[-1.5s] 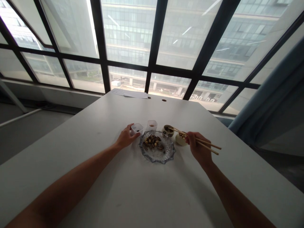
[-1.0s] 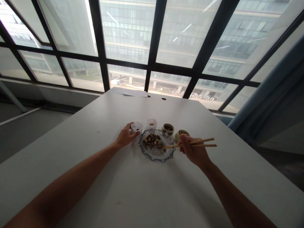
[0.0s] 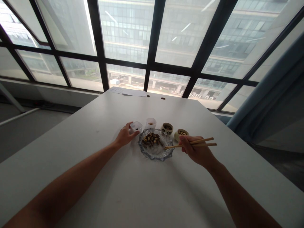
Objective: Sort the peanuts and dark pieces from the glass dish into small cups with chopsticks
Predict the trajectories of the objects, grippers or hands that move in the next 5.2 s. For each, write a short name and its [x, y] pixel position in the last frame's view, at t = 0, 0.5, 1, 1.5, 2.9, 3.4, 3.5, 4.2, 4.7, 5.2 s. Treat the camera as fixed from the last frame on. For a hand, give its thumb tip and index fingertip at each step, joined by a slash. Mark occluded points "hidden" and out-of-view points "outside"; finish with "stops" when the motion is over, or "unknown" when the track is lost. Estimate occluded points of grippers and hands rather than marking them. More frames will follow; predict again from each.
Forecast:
pair of wooden chopsticks: [190, 144] [190, 144] [192, 142] [190, 143] [195, 135] [163, 134] [157, 127] [170, 129] [154, 119] [152, 119]
right hand: [180, 137]/[181, 149] [180, 136]/[180, 148] [181, 135]/[181, 145] [180, 135]/[180, 145] [201, 124]/[190, 133] [154, 131]/[152, 133] [148, 124]/[149, 130] [164, 122]/[161, 129] [147, 112]/[152, 122] [144, 113]/[150, 122]

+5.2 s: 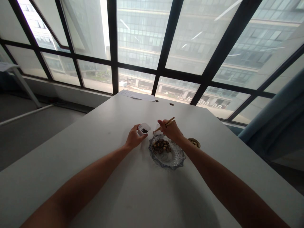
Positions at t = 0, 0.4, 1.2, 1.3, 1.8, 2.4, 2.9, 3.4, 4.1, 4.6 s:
pair of wooden chopsticks: [164, 125] [176, 129] [188, 147] [186, 147] [192, 153] [198, 151] [213, 152] [212, 148] [198, 150] [199, 152]
right hand: [157, 119]/[162, 129] [169, 122]/[165, 129] [182, 140]/[179, 148] [181, 141]/[178, 149] [188, 145]/[183, 153] [201, 139]/[193, 148] [219, 143]/[204, 146] [211, 139]/[199, 144] [194, 142]/[187, 147] [203, 142]/[190, 147]

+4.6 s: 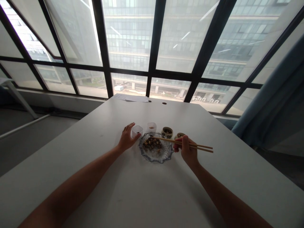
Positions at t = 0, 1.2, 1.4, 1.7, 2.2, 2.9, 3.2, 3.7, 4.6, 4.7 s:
pair of wooden chopsticks: [183, 144] [203, 137] [200, 137] [200, 139] [184, 145] [183, 143] [184, 144] [185, 144] [201, 137] [202, 137]
left hand: [139, 134]/[135, 124] [172, 133]/[168, 124] [172, 133]/[167, 126] [172, 134]/[165, 128] [147, 129]/[145, 123] [139, 134]/[133, 125] [139, 135]/[133, 125] [139, 135]/[133, 125] [155, 130]/[152, 119] [155, 130]/[153, 118]
right hand: [184, 135]/[176, 141] [199, 131]/[192, 134] [196, 129]/[190, 133] [196, 128]/[188, 140] [178, 137]/[176, 146] [179, 136]/[176, 145] [179, 137]/[176, 146] [180, 136]/[178, 146] [206, 128]/[192, 134] [207, 128]/[193, 134]

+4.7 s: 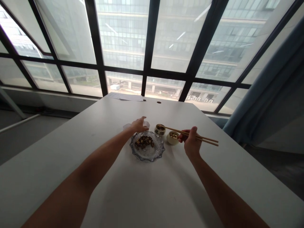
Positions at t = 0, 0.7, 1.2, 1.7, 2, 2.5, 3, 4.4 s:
pair of wooden chopsticks: [192, 135] [174, 128] [165, 140] [164, 144] [165, 145] [168, 143] [166, 145] [187, 134]
left hand: [148, 129]/[146, 117] [149, 128]/[147, 115] [136, 132]/[131, 121] [133, 133]/[127, 123] [133, 133]/[127, 123] [133, 133]/[128, 123] [133, 134]/[128, 124] [135, 129]/[128, 118]
right hand: [196, 126]/[183, 132] [173, 120]/[166, 126] [158, 134]/[158, 142] [156, 140]/[157, 147] [158, 141]/[158, 146] [164, 138]/[161, 142] [163, 138]/[159, 143] [194, 128]/[183, 132]

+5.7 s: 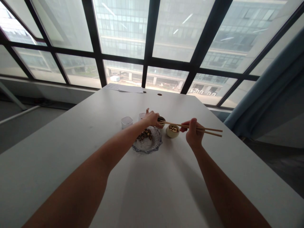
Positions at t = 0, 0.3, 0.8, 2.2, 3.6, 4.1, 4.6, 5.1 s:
pair of wooden chopsticks: [191, 127] [178, 133] [175, 133] [170, 133] [178, 129] [172, 122] [167, 132] [164, 138]
left hand: [163, 128]/[159, 119] [159, 125]/[158, 113] [125, 123]/[121, 114] [128, 129]/[126, 126] [144, 119]/[147, 107] [146, 121]/[147, 109] [135, 121]/[132, 113] [129, 127]/[124, 117]
right hand: [195, 118]/[182, 125] [171, 125]/[168, 135] [169, 128]/[167, 132] [174, 124]/[168, 132] [182, 123]/[173, 127] [172, 113]/[165, 120] [163, 125]/[160, 131] [155, 134]/[157, 139]

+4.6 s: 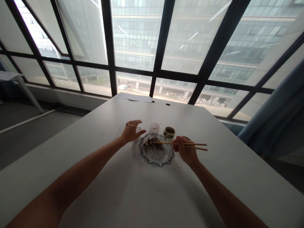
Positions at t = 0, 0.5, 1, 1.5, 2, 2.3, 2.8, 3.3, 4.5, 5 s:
pair of wooden chopsticks: [181, 144] [177, 151] [179, 149] [183, 146] [189, 143] [193, 141] [213, 139] [202, 140] [183, 150] [180, 151]
left hand: [145, 130]/[143, 122] [139, 136]/[135, 126] [139, 137]/[134, 125] [140, 138]/[135, 126] [140, 135]/[133, 123] [158, 129]/[153, 119] [172, 138]/[168, 129] [171, 139]/[169, 128] [139, 132]/[136, 124] [140, 133]/[135, 124]
right hand: [176, 137]/[173, 143] [168, 146]/[169, 151] [174, 143]/[171, 148] [184, 138]/[178, 143] [192, 135]/[184, 140] [197, 134]/[189, 139] [220, 132]/[207, 136] [201, 133]/[195, 138] [176, 144]/[174, 148] [174, 145]/[172, 149]

